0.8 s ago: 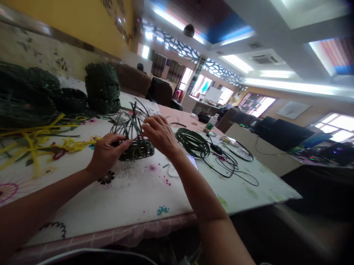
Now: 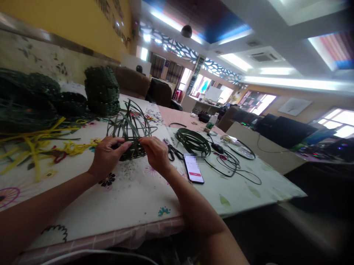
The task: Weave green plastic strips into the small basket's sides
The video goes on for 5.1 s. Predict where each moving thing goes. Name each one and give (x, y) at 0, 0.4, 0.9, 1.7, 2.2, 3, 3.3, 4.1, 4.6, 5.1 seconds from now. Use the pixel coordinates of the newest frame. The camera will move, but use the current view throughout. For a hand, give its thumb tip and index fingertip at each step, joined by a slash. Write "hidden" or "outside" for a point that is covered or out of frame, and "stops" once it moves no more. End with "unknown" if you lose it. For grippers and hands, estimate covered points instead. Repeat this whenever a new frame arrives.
green plastic weaving strip: hidden hidden (144, 138) (145, 140) (146, 142) (154, 139) (154, 137) (158, 134) (158, 138) (157, 135)
left hand: (129, 143)/(125, 144) (129, 143)/(125, 146) (128, 142)/(124, 147) (132, 145)/(127, 150) (135, 149)/(131, 153) (134, 145)/(131, 150) (132, 144)/(130, 148) (133, 142)/(130, 147) stops
right hand: (143, 143)/(137, 146) (142, 145)/(136, 145) (142, 143)/(138, 145) (145, 143)/(143, 138) (146, 147)/(142, 131) (145, 144)/(153, 139) (146, 141)/(155, 139) (147, 137)/(151, 140) (147, 137)/(150, 142) (142, 140)/(140, 143)

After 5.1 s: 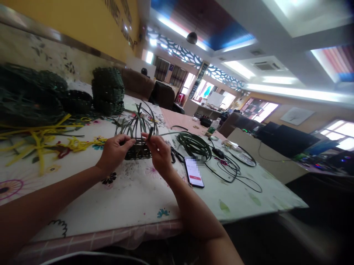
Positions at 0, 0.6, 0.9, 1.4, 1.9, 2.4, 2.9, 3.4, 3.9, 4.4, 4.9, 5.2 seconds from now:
green plastic weaving strip: (160, 135) (150, 144) hidden hidden hidden hidden hidden hidden hidden hidden hidden hidden
left hand: (136, 140)/(132, 144) (135, 143)/(132, 148) (137, 147)/(135, 151) (134, 143)/(131, 147) (135, 141)/(132, 145) (137, 151)/(139, 138) (137, 151)/(138, 141) (141, 150)/(142, 141) (138, 149)/(139, 138) (139, 149)/(139, 150) (138, 148)/(138, 150) (136, 147)/(139, 148)
right hand: (146, 140)/(143, 143) (143, 145)/(142, 148) (138, 149)/(137, 151) (127, 164)/(134, 144) (141, 153)/(139, 142) (147, 150)/(147, 137) (147, 149)/(146, 139) (144, 153)/(141, 142) (150, 146)/(148, 140) (149, 147)/(145, 147) (148, 146)/(151, 150) (147, 146)/(151, 149)

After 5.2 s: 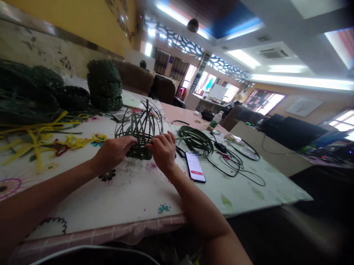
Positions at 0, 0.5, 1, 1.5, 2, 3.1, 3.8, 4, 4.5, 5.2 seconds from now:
green plastic weaving strip: hidden hidden hidden hidden hidden hidden (156, 141) (165, 139) (165, 133) (165, 135)
left hand: (134, 143)/(137, 144) (131, 142)/(137, 140) (131, 141)/(137, 140) (131, 140)/(137, 136) (131, 140)/(137, 136) (132, 141)/(136, 137) (135, 145)/(138, 140) stops
right hand: (146, 142)/(150, 145) (148, 141)/(151, 145) (148, 141)/(151, 145) (147, 141)/(150, 145) (148, 142)/(150, 144) (148, 141)/(149, 145) (150, 142)/(149, 140) (145, 148)/(144, 151) (145, 146)/(144, 141) (148, 141)/(151, 139)

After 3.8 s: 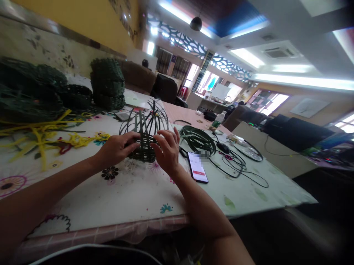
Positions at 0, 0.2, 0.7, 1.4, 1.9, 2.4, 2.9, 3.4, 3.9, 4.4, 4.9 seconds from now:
green plastic weaving strip: (159, 141) (169, 139) (168, 133) (168, 134) (170, 131) (171, 133) (171, 138) (169, 136) (162, 149) (179, 155) (175, 150)
left hand: (138, 144)/(140, 139) (140, 144)/(140, 139) (140, 145)/(141, 139) (139, 144)/(141, 139) (140, 148)/(143, 143) (140, 147)/(141, 147) (141, 147)/(142, 148) (141, 144)/(141, 146) (138, 143)/(139, 143) (143, 151)/(148, 149) (144, 153)/(149, 151)
right hand: (153, 141)/(152, 139) (149, 148)/(148, 150) (148, 145)/(147, 140) (152, 141)/(155, 138) (151, 144)/(152, 133) (151, 143)/(152, 126) (149, 146)/(154, 122) (150, 141)/(166, 120) (154, 140)/(149, 142) (150, 145)/(144, 139) (147, 145)/(149, 132)

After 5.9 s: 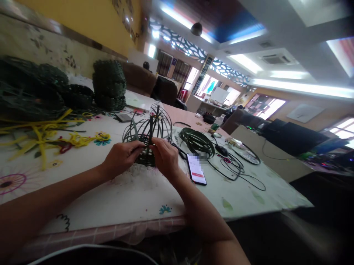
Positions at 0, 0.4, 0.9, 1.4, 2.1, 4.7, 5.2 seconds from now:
small unfinished green woven basket: (147, 146) (143, 145) (141, 143) (141, 141) (143, 140) (141, 148) (141, 147)
left hand: (144, 149)/(146, 149) (138, 141)/(140, 143) (133, 137)/(136, 138) (133, 136)/(136, 136) (130, 133)/(130, 127) (123, 150)/(120, 154) (126, 149)/(124, 154)
right hand: (151, 145)/(145, 143) (150, 144)/(145, 143) (136, 159)/(140, 145) (140, 155)/(137, 141) (140, 155)/(137, 143) (157, 142)/(151, 137) (156, 141)/(151, 140)

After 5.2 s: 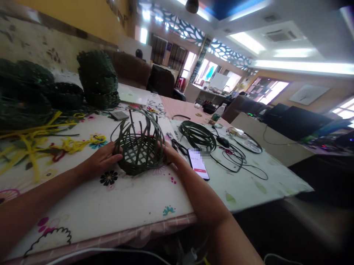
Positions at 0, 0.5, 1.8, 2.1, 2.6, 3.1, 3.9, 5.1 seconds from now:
small unfinished green woven basket: (139, 148) (136, 144) (145, 145) (144, 145) (144, 143) (142, 144) (142, 144) (135, 142)
green plastic weaving strip: hidden hidden hidden hidden (159, 136) (166, 135) (173, 123) hidden
left hand: (122, 153)/(121, 156) (127, 143)/(120, 148) (144, 144)/(142, 147) (144, 147)/(142, 144) (141, 144)/(136, 140) (142, 144)/(136, 141) (140, 142)/(135, 142) (130, 135)/(128, 134)
right hand: (154, 141)/(149, 139) (155, 141)/(152, 143) (147, 146)/(144, 149) (149, 144)/(146, 147) (156, 141)/(153, 137) (153, 143)/(162, 141) (150, 143)/(153, 147) (138, 156)/(140, 138)

